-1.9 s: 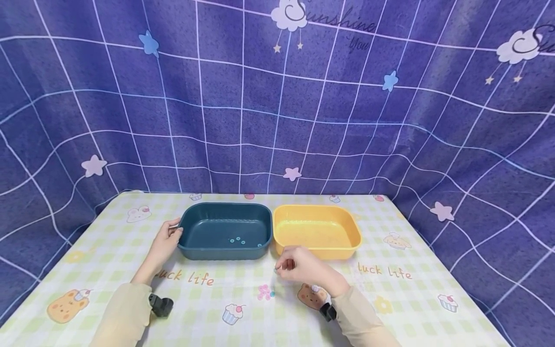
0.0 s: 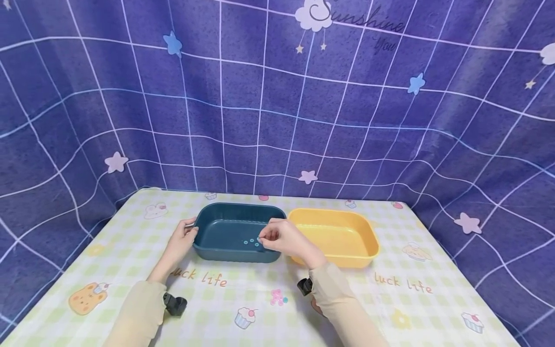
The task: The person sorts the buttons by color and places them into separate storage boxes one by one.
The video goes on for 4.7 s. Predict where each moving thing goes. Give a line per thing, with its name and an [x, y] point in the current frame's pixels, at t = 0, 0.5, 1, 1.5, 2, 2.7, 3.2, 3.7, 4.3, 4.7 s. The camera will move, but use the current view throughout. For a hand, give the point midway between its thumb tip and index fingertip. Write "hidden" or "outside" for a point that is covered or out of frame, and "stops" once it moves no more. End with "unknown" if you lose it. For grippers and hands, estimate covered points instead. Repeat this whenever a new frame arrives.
small teal button: [258, 240] [244, 237] [236, 235] [234, 234] [233, 234] [233, 245] stops
right hand: [254, 241] [240, 239] [231, 236] [227, 235] [227, 235] [228, 234] [232, 235] [240, 235] [251, 238] [258, 243]

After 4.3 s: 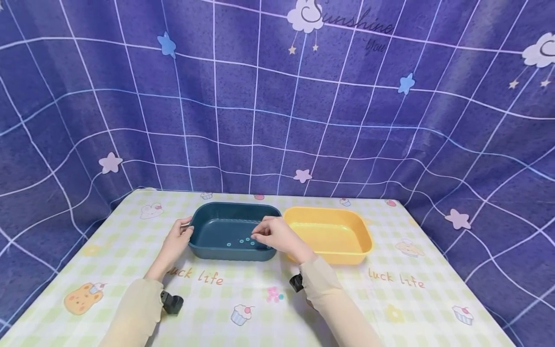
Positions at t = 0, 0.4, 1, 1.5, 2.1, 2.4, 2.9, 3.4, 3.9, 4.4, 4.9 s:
right hand: [246, 237] [253, 241] [261, 248] [262, 256] [266, 266] [268, 273] [269, 279] [271, 288] [275, 293] stops

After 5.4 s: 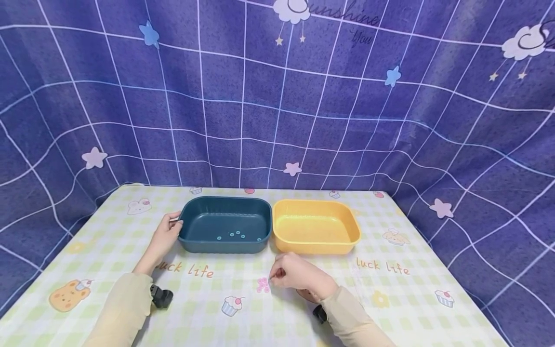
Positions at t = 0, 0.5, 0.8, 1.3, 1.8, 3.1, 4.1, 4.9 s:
small teal button: [270, 282] [265, 263] [256, 248] [239, 235] [233, 231] [223, 227] [220, 227] [220, 234]
right hand: [266, 280] [260, 263] [252, 249] [236, 235] [228, 231] [217, 226] stops

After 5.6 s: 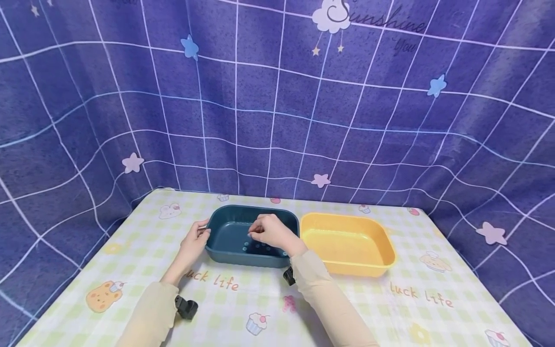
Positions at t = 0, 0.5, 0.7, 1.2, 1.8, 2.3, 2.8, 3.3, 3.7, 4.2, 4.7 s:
right hand: [243, 235] [249, 237] [253, 239] [266, 247] [281, 257] [285, 265] [289, 277] [289, 282] [287, 284] [287, 286] [287, 290]

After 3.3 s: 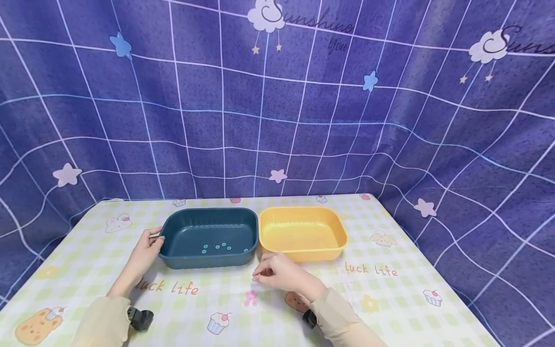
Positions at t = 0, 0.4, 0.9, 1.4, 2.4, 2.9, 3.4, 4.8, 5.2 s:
small pink button: [252, 293] [252, 293] [252, 293] [252, 293] [252, 293] [252, 293] [251, 289] [258, 259] [265, 250]
right hand: [247, 278] [246, 280] [246, 283] [246, 286] [246, 292] [246, 293] [246, 288] [255, 259] [261, 251]

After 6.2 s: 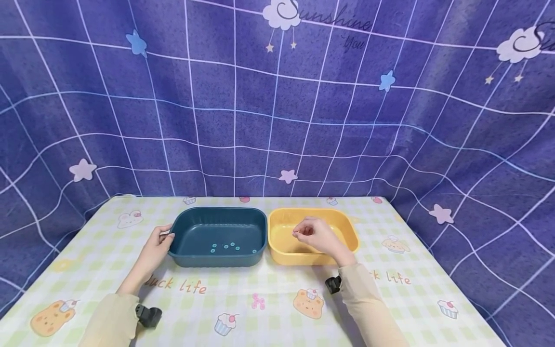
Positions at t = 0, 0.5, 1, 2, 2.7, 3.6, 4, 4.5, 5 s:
small pink button: [293, 234] [299, 232] [305, 230] [308, 230] [309, 230] hidden hidden hidden hidden
right hand: [289, 235] [294, 232] [299, 231] [304, 230] [304, 229] [295, 233] [287, 238] [273, 250] [266, 257]

